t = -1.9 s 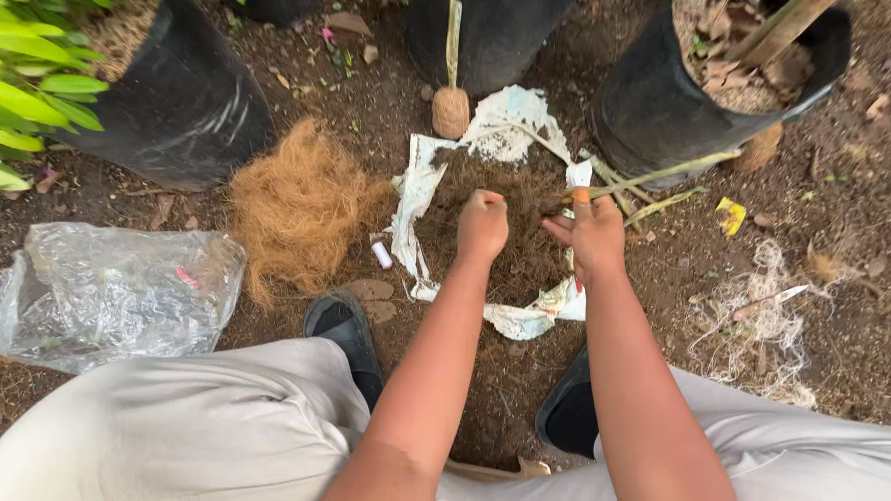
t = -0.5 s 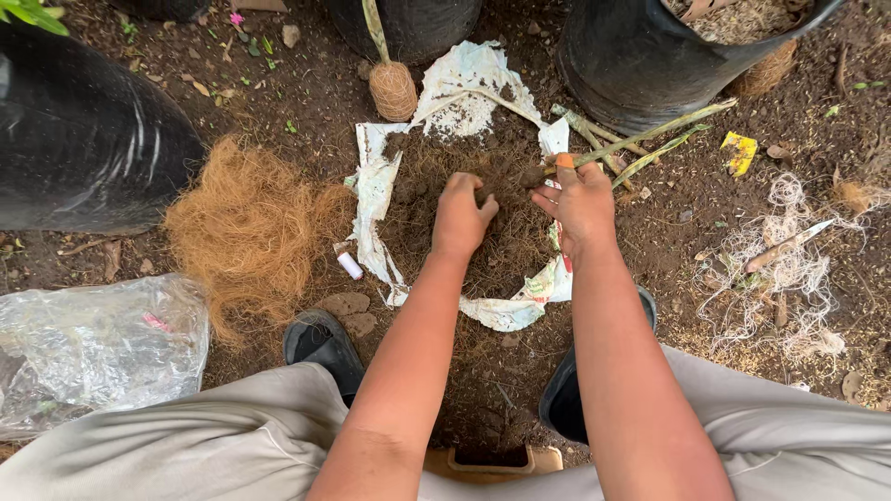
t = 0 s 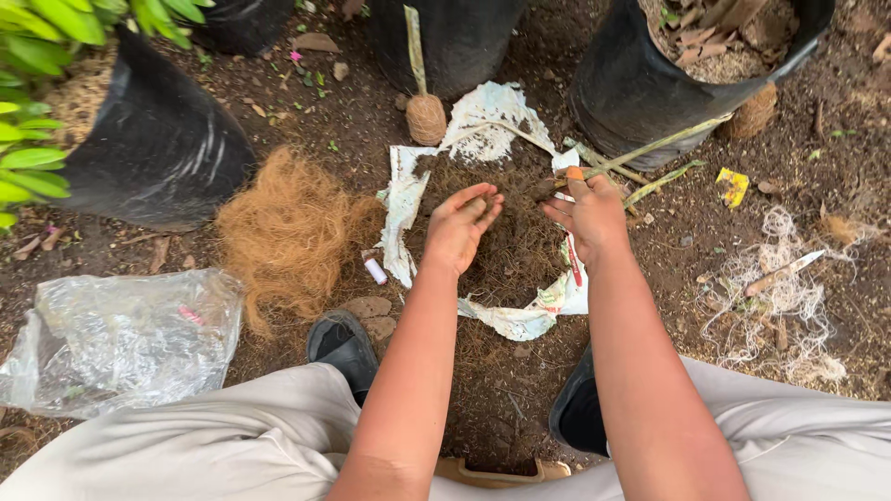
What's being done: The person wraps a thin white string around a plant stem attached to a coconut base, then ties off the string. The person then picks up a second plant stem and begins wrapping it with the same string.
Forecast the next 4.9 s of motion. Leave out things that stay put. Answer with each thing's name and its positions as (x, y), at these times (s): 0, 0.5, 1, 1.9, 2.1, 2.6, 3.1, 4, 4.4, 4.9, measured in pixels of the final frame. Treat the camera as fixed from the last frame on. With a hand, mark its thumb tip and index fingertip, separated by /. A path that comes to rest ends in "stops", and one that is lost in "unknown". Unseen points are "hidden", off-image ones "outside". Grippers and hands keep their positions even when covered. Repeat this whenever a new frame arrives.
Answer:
green plant stem cutting with soil-covered base: (635, 153) (634, 129) (623, 130) (571, 114) (592, 117) (627, 153) (630, 154) (579, 112) (591, 104) (563, 97)
left hand: (479, 196)/(486, 183) (495, 193)/(504, 187) (476, 165)/(504, 174) (498, 171)/(514, 166) (507, 175)/(523, 173) (514, 173)/(534, 178) (499, 165)/(533, 175) (494, 161)/(512, 184) (489, 158)/(508, 161) (533, 167)/(542, 150)
right hand: (574, 181)/(568, 176) (564, 160)/(554, 161) (557, 155)/(548, 164) (513, 199)/(534, 174) (507, 207)/(529, 171) (516, 210)/(519, 167) (515, 191)/(511, 165) (504, 186)/(493, 164) (516, 174)/(499, 167) (530, 181)/(531, 206)

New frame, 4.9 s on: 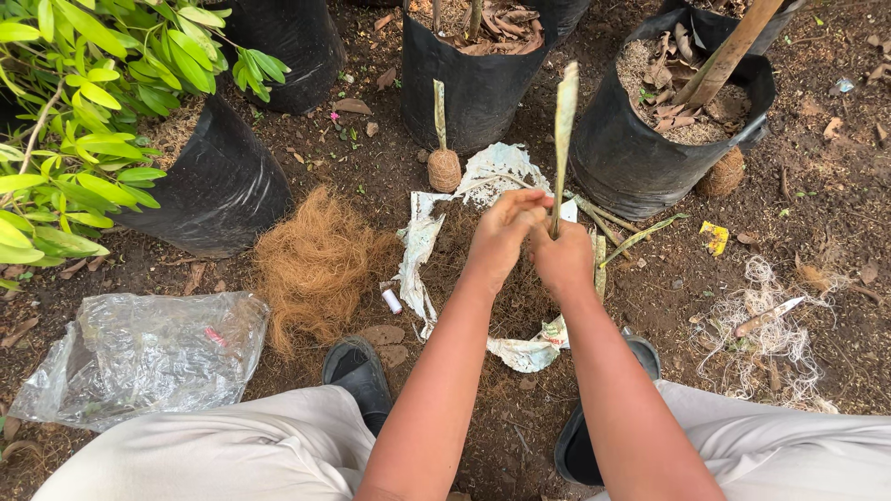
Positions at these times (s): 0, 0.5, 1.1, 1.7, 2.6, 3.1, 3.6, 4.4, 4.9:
green plant stem cutting with soil-covered base: (561, 156) (491, 163) (500, 153) (495, 167) (485, 181) (476, 177) (498, 199) (489, 186) (510, 182)
left hand: (537, 210)/(544, 197) (530, 206)/(526, 199) (530, 202)/(525, 199) (537, 209)/(530, 204) (538, 212)/(540, 208) (527, 202)/(526, 199) (551, 217)/(546, 216) (545, 211)/(543, 217) (559, 219)/(552, 217)
right hand: (533, 225)/(534, 248) (519, 226)/(520, 225) (517, 225)/(514, 214) (548, 212)/(528, 199) (565, 208)/(547, 219) (568, 202)/(547, 200) (584, 213)/(564, 231) (560, 211)/(542, 212) (587, 206)/(554, 226)

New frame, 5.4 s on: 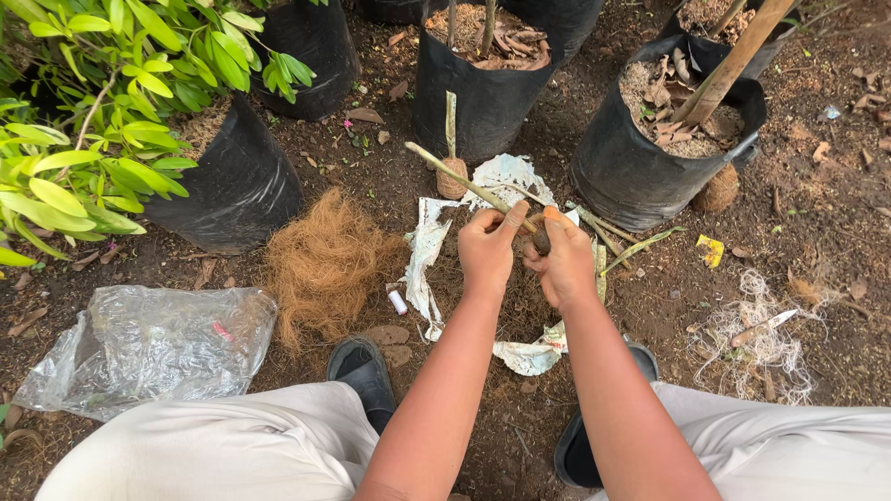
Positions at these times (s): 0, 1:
green plant stem cutting with soil-covered base: (473, 188) (501, 184)
left hand: (526, 206)/(521, 224) (541, 223)/(554, 224)
right hand: (552, 213)/(536, 222) (550, 231)/(529, 227)

